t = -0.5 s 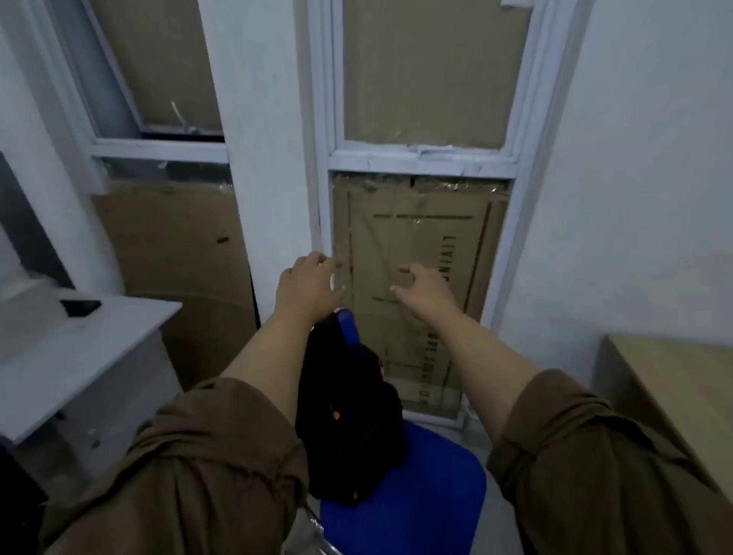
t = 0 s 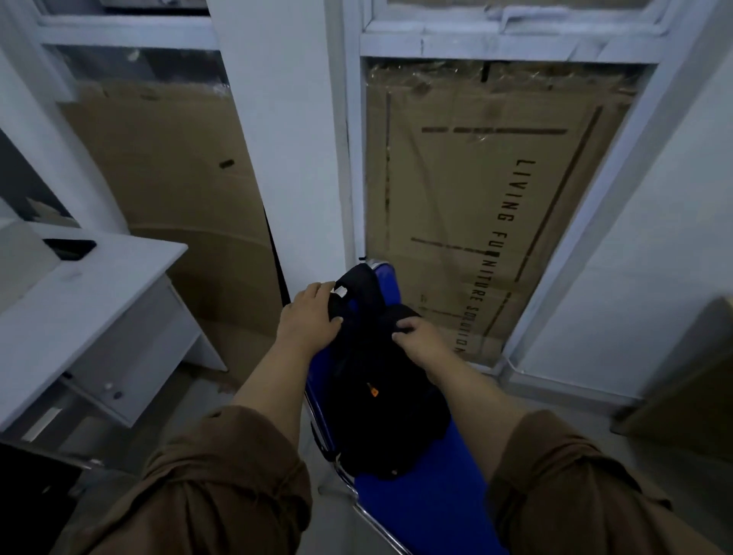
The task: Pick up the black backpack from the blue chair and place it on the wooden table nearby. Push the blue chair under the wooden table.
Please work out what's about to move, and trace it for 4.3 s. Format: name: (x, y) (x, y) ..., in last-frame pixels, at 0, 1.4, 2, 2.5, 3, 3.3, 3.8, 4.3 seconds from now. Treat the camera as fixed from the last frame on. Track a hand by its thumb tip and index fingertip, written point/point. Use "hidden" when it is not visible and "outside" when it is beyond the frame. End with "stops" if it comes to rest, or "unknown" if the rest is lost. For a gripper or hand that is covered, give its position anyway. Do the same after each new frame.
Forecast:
black backpack: (378, 389) (384, 370) (425, 400) (681, 520) outside hidden hidden hidden
left hand: (341, 316)/(331, 281) (367, 278)/(371, 253) (448, 323)/(462, 317) (638, 393)/(632, 393) outside unknown
right hand: (392, 334)/(397, 325) (395, 323)/(394, 324) (472, 318)/(471, 320) outside outside unknown

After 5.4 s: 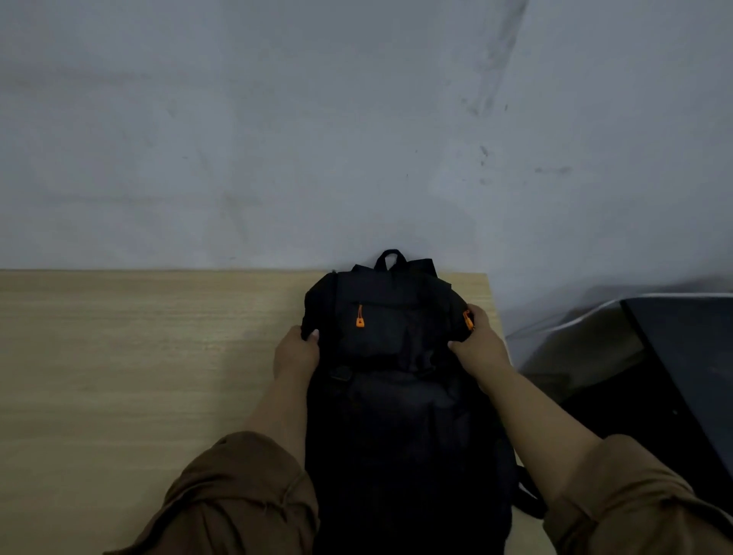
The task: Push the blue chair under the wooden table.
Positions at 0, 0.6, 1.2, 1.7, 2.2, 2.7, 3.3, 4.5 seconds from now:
black backpack: (401, 412) (384, 421) stops
left hand: (313, 332)/(312, 342) (312, 387)/(331, 384) outside unknown
right hand: (452, 342)/(464, 304) (403, 382)/(389, 366) outside unknown

